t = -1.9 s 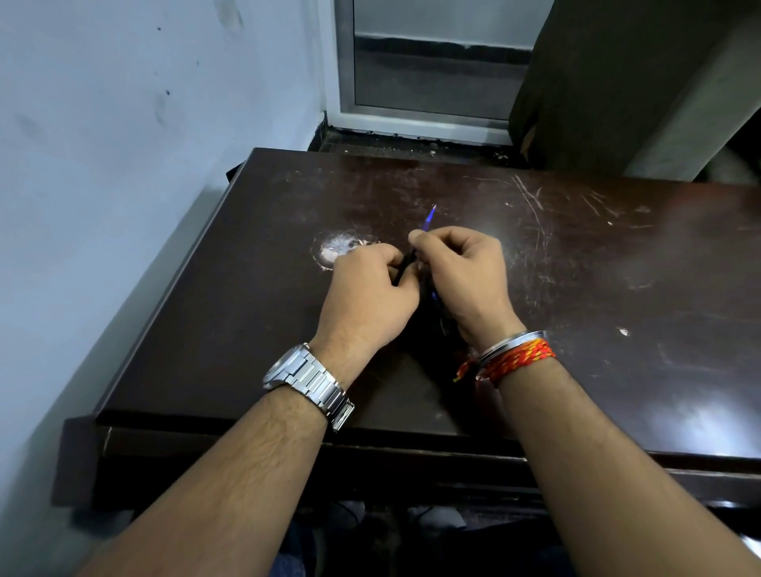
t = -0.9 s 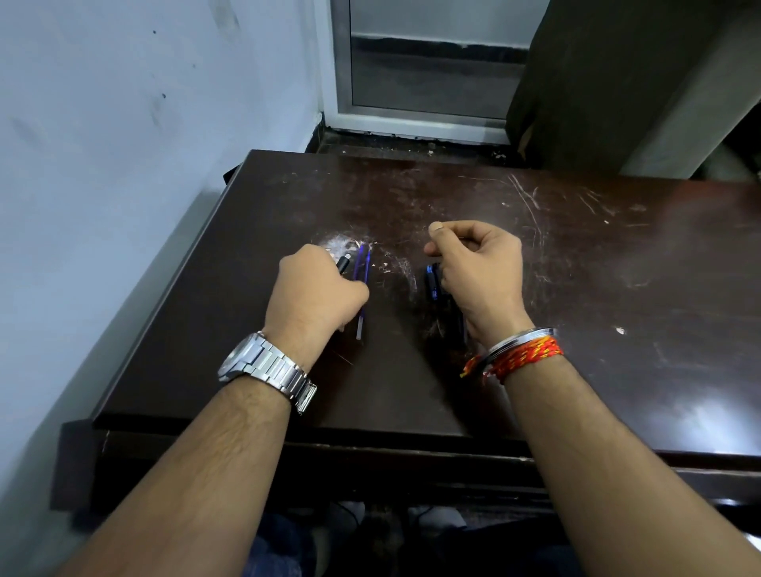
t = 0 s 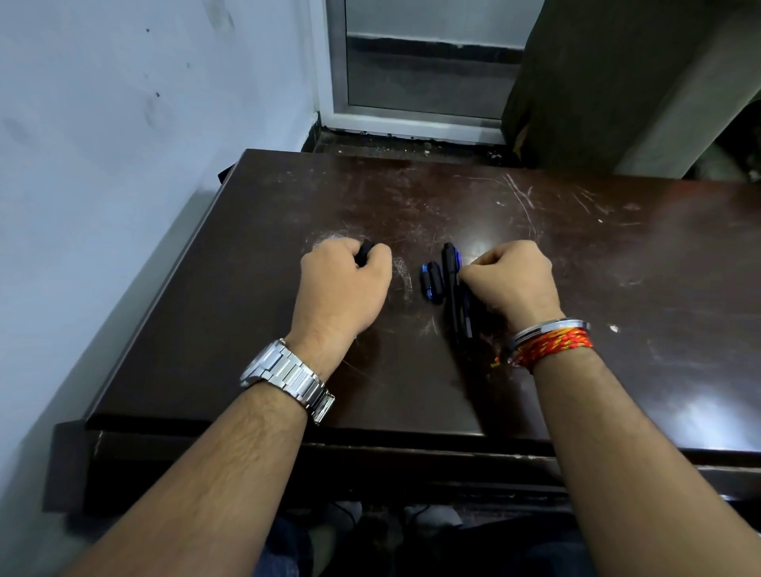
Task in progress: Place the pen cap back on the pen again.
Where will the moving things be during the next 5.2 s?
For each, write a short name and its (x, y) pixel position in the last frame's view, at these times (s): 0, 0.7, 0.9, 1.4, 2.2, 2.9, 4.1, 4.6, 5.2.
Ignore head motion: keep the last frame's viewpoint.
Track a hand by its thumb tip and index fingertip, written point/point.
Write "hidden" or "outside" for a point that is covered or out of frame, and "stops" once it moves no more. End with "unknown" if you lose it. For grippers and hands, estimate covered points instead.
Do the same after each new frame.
black pen barrel: (363, 255) (402, 267) (413, 271) (419, 288) (417, 282) (397, 294) (420, 284) (415, 279) (404, 268)
blue ink refill: (464, 292) (468, 232) (464, 217) (453, 209) (450, 213) (400, 235) (427, 249) (423, 247) hidden
black pen grip with blue tip: (424, 282) (424, 282) hidden hidden hidden hidden (457, 192) (436, 205) (413, 224)
left hand: (371, 249)/(360, 287) (424, 268)/(424, 269) (437, 277)/(436, 274) (446, 293)/(444, 289) (439, 290)/(441, 286) (423, 274)/(409, 268) (441, 293)/(429, 282) (437, 287)/(428, 276) (421, 268)/(418, 258)
right hand: (473, 271)/(464, 277) (471, 226)/(467, 253) (469, 203)/(462, 210) (460, 201)/(455, 202) (457, 206)/(452, 206) (428, 262)/(427, 270) (463, 190)/(448, 202) (444, 197)/(433, 208) (415, 217)/(410, 238)

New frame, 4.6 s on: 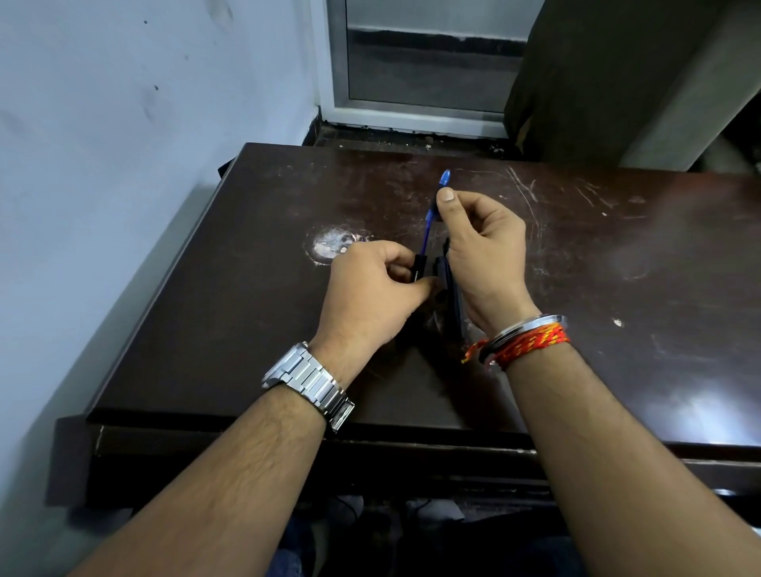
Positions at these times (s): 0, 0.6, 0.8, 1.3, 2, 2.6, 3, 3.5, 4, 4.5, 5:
black pen barrel: (416, 274) (405, 262) (403, 261) (402, 260) (401, 261) (409, 254) (409, 257) (409, 252) (405, 274) (401, 293) (403, 298)
black pen grip with blue tip: (438, 198) (414, 216) (413, 219) (411, 218) (410, 217) (417, 217) (414, 220) (414, 219) (413, 225) (403, 234) (410, 237)
left hand: (439, 281)/(429, 270) (422, 262)/(420, 252) (422, 261)/(418, 252) (425, 261)/(414, 258) (428, 263)/(410, 256) (424, 250)/(422, 259) (424, 260)/(417, 266) (424, 249)/(416, 257) (416, 255)/(416, 261) (414, 258)/(405, 252) (419, 263)/(413, 258)
right hand: (446, 190)/(435, 201) (416, 210)/(412, 232) (415, 214)/(412, 237) (406, 219)/(414, 213) (398, 222)/(409, 213) (401, 224)/(405, 225) (398, 227)/(401, 227) (399, 225)/(398, 229) (399, 230)/(399, 236) (438, 244)/(441, 254) (420, 266)/(437, 267)

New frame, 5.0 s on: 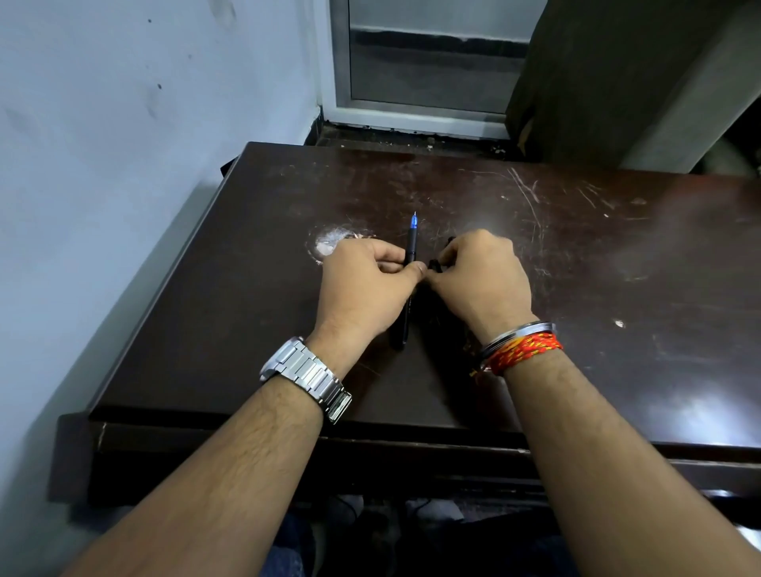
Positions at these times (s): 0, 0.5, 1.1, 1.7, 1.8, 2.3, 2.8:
black pen barrel: (405, 297) (420, 308) (419, 297) (407, 302) (413, 301) (411, 290) (435, 300)
black pen grip with blue tip: (413, 237) (434, 247) hidden hidden hidden hidden hidden
black pen cap with blue clip: hidden (459, 198) (426, 223) (422, 230) (420, 232) (417, 222) (444, 242)
left hand: (421, 263)/(415, 257) (436, 277)/(436, 277) (430, 265)/(435, 267) (428, 264)/(434, 266) (427, 265)/(434, 268) (425, 252)/(421, 247) (451, 284)/(431, 286)
right hand: (423, 266)/(439, 267) (466, 201)/(461, 197) (433, 220)/(434, 179) (437, 227)/(417, 200) (436, 229)/(415, 204) (412, 239)/(416, 250) (438, 253)/(441, 265)

